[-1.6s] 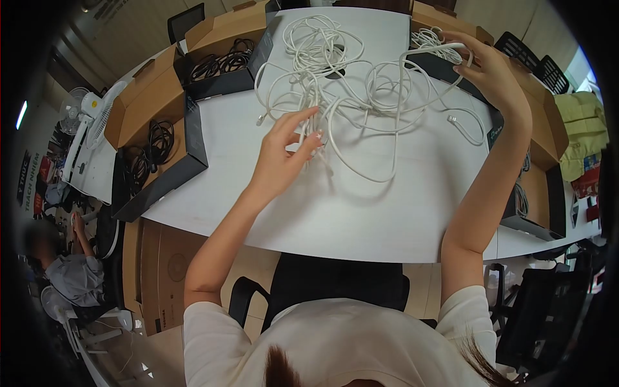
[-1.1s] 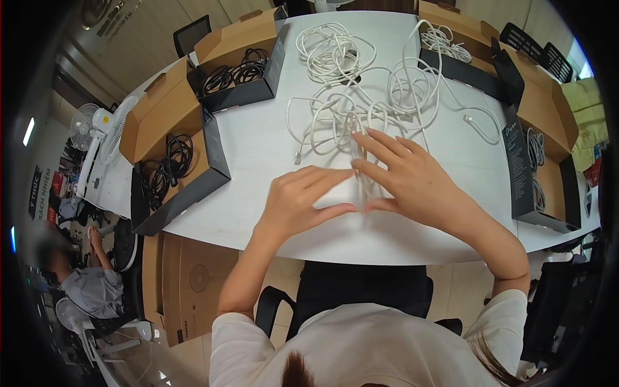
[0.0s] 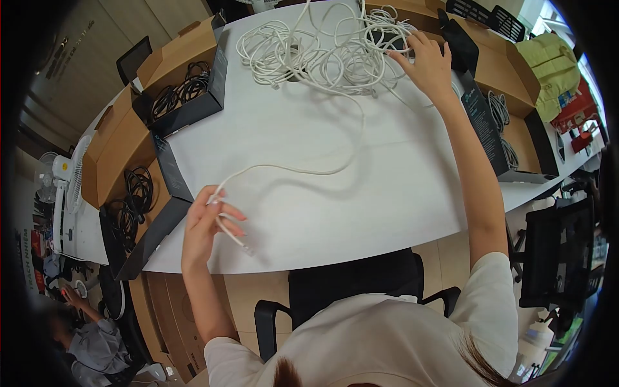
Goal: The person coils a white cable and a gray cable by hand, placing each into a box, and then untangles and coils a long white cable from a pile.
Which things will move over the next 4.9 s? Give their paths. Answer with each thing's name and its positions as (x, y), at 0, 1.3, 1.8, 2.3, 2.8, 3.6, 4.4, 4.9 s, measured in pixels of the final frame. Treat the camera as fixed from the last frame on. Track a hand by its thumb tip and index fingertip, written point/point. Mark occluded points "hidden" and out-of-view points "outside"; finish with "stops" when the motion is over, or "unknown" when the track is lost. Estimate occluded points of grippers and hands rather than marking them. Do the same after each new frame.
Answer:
long white cable: (334, 170) (346, 105) (424, 46) (410, 51) (389, 180) (230, 207) (242, 214) (250, 219)
tangled white cable pile: (309, 58) (335, 64) (342, 78) (342, 78) (342, 78) (320, 80) (319, 71) (315, 59)
left hand: (217, 198)/(227, 192) (296, 123)/(277, 66) (238, 14)/(263, 34) (201, 99)/(222, 121) (330, 155)/(322, 160) (161, 96)/(177, 141) unknown
right hand: (391, 51)/(409, 45) (406, 71)/(405, 65) (471, 37)/(463, 25) (544, 56)/(538, 39) (543, 185)/(522, 173) (328, 112)/(314, 101) (324, 110)/(322, 95) (321, 93)/(329, 87)

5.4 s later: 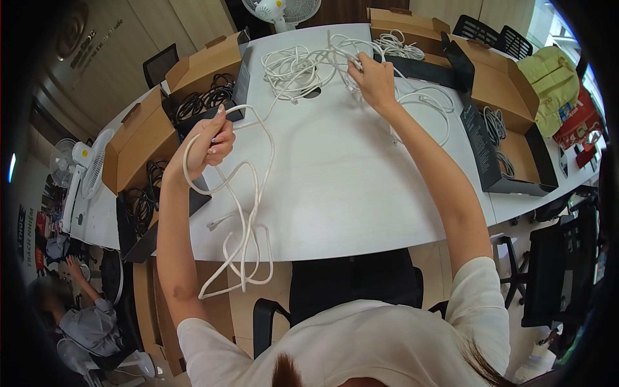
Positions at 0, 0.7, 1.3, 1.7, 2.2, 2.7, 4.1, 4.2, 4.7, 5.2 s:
long white cable: (253, 198) (184, 159) (300, 115) (300, 102) (336, 85) (323, 103) (322, 109) (316, 107) (300, 121) (298, 103)
tangled white cable pile: (329, 70) (326, 72) (320, 90) stops
left hand: (222, 107)/(212, 141) (129, 55)/(136, 89) (196, 20)/(212, 51) (229, 45)/(249, 58) (266, 86)/(261, 57) (212, 76)/(218, 76) (194, 149)/(247, 128) (174, 135)/(200, 122) (166, 82)/(175, 80) (262, 150)/(269, 181)
right hand: (348, 66)/(356, 66) (341, 89)/(347, 82) (352, 100)/(341, 76) (356, 114)/(344, 111) (430, 69)/(414, 68) (417, 72)/(409, 67) (320, 94)/(320, 98) (311, 102)/(312, 106) (302, 126)/(302, 120) (321, 81)/(320, 77)

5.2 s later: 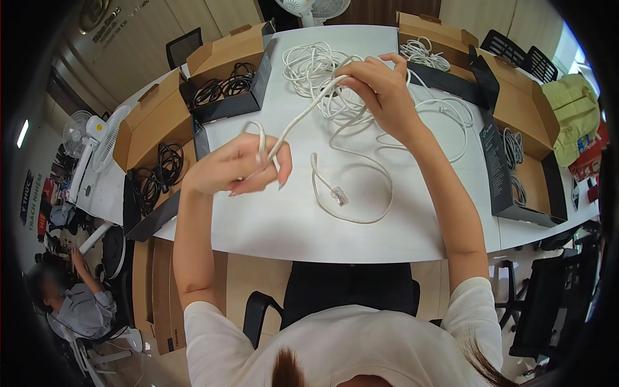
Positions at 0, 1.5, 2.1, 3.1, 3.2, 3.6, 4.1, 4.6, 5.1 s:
long white cable: (314, 106) (307, 161) (329, 180) (333, 162) (340, 167) (352, 180) (309, 192) (264, 139) (258, 66)
left hand: (271, 154)/(276, 185) (274, 112)/(264, 131) (257, 149)/(269, 168) (228, 179)/(224, 193) (244, 177)/(240, 193) (291, 190)/(294, 209) (237, 173)/(238, 200) (157, 179)/(161, 199) (177, 195)/(183, 225)
right hand: (341, 85)/(341, 81) (344, 138)/(338, 114) (478, 216)/(476, 194) (428, 180)/(442, 172) (436, 160)/(444, 157) (400, 107)/(399, 102) (344, 231)/(382, 167) (336, 148)/(330, 127) (366, 20)/(361, 4)

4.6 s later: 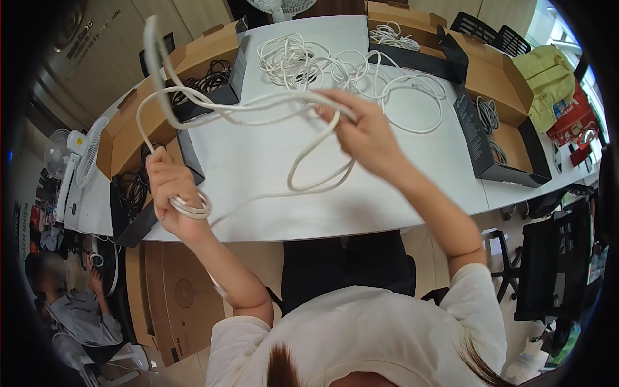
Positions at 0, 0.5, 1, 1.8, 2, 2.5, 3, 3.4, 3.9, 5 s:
long white cable: (251, 108) (248, 38) (296, 71) (284, 79) (280, 90) (349, 155) (317, 117) (362, 175) (371, 164) (305, 181)
left hand: (148, 160)/(153, 179) (171, 165)/(178, 194) (105, 284)/(117, 289) (106, 280)/(114, 287) (109, 288)/(117, 295) (127, 330)/(133, 333) (97, 297)/(101, 297) (134, 209)/(141, 204) (247, 85)/(254, 111) (216, 113)/(209, 109)
right hand: (319, 110)/(311, 95) outside (435, 4)/outside (459, 22)/(458, 36) (476, 18)/(471, 26) (515, 44)/(508, 47) (481, 26)/(477, 33) (444, 44)/(447, 50) (407, 164)/(363, 145) (324, 185)/(328, 175)

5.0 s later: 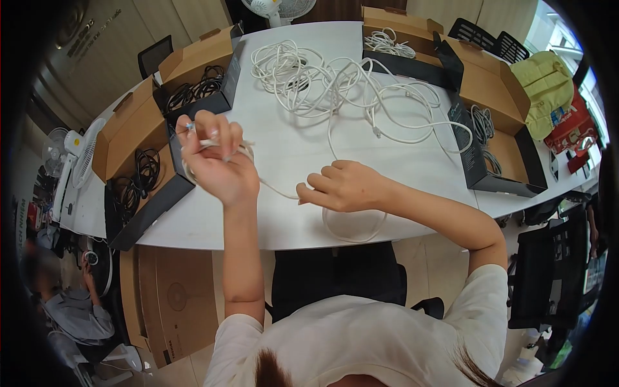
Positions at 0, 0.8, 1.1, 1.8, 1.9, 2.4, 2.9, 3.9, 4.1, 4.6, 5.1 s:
long white cable: (285, 195) (318, 146) (316, 159) (278, 158) (271, 157) (287, 157) (291, 154) (264, 178) (286, 199) (218, 170) (203, 214)
left hand: (197, 129)/(189, 126) (286, 170)/(287, 153) (304, 186)/(308, 181) (178, 92)/(204, 70) (234, 87)/(258, 81) (320, 168)/(314, 148) (281, 199)/(273, 213) (279, 177)/(282, 182) (308, 220)/(300, 239) (148, 159)/(143, 177) (99, 212)/(89, 203)
right hand: (308, 198)/(311, 188) (378, 147)/(373, 142) (395, 105)/(385, 117) (308, 164)/(321, 156) (316, 157)/(331, 149) (332, 153)/(343, 145) (336, 126)/(329, 132) (342, 149)/(353, 140) (335, 131)/(344, 125) (319, 142)/(338, 166) (351, 144)/(378, 151)

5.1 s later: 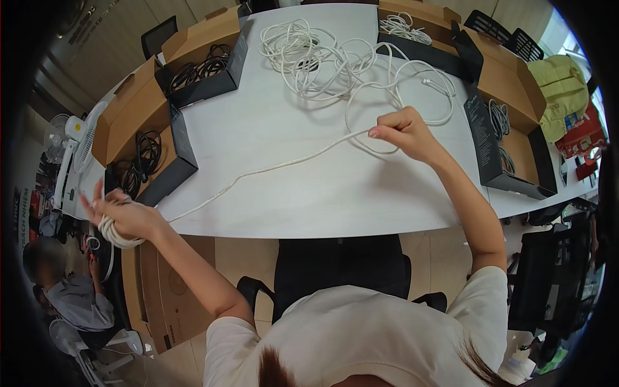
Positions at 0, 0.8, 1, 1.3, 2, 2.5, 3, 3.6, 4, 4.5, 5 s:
long white cable: (203, 205) (225, 184) (197, 166) (258, 164) (282, 166) (251, 169) (291, 174) (290, 171) (198, 182) (180, 191) (203, 185)
left hand: (93, 203)/(84, 193) (134, 195)/(120, 159) (109, 165)/(113, 120) (300, 135)/(257, 96) (231, 132)/(252, 95) (255, 138)/(210, 103) (343, 206)/(333, 170) (312, 166)/(322, 196) (158, 178)/(178, 207) (133, 198)/(150, 226) (178, 173)/(191, 188)
right hand: (369, 130)/(397, 140) (366, 71)/(371, 84) (331, 159)/(361, 149) (341, 178)/(370, 167) (337, 164)/(345, 159) (346, 190)/(342, 185) (362, 179)/(353, 178) (398, 141)/(385, 121) (394, 117)/(390, 108) (393, 85)/(381, 80) (386, 112)/(382, 103)

